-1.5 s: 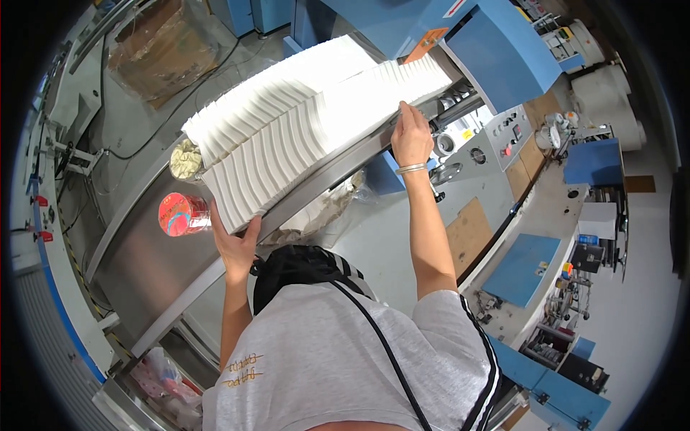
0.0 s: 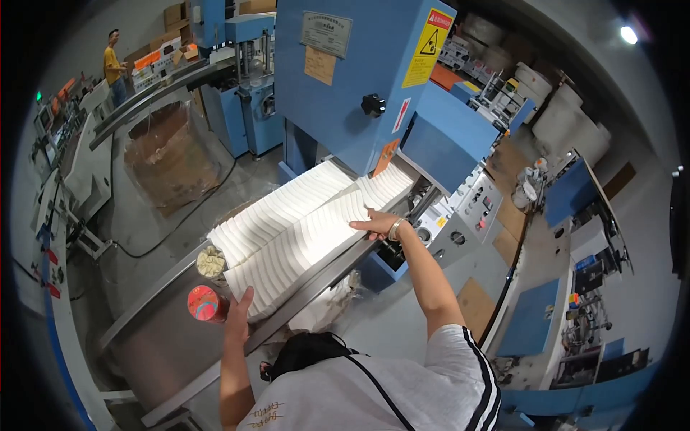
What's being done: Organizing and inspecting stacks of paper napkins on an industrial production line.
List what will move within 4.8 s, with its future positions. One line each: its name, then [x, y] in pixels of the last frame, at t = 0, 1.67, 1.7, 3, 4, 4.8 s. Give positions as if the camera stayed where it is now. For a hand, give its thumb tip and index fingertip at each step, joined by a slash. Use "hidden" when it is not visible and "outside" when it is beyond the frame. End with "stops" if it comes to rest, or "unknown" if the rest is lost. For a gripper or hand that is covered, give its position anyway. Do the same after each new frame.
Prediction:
long stack of white paper napkins: [299, 253] [241, 301] [240, 302] [176, 346] [188, 333] [181, 337]
red-lidded canister: [208, 305] [208, 305] [208, 305] [208, 305] [218, 263] [337, 225]
left hand: [247, 289]/[241, 282] [191, 331]/[192, 326] [191, 332]/[191, 327] [146, 382]/[148, 375] [143, 381]/[144, 375] [136, 386]/[141, 381]
right hand: [351, 223]/[369, 209] [279, 262]/[286, 250] [277, 264]/[283, 253] [189, 305]/[204, 301] [217, 275]/[227, 230] [328, 228]/[354, 206]

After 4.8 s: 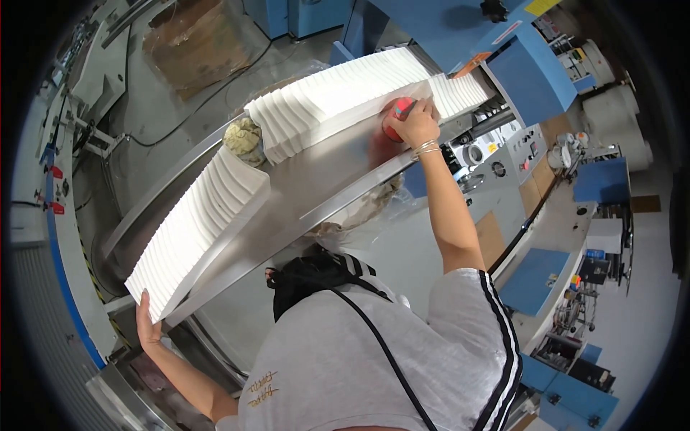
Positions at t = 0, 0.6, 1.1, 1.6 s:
long stack of white paper napkins: [196, 227] [211, 227] [191, 240] [194, 242]
right hand: [390, 118]/[421, 103] [312, 163]/[319, 148] [250, 201]/[256, 179] [256, 161]/[263, 169]

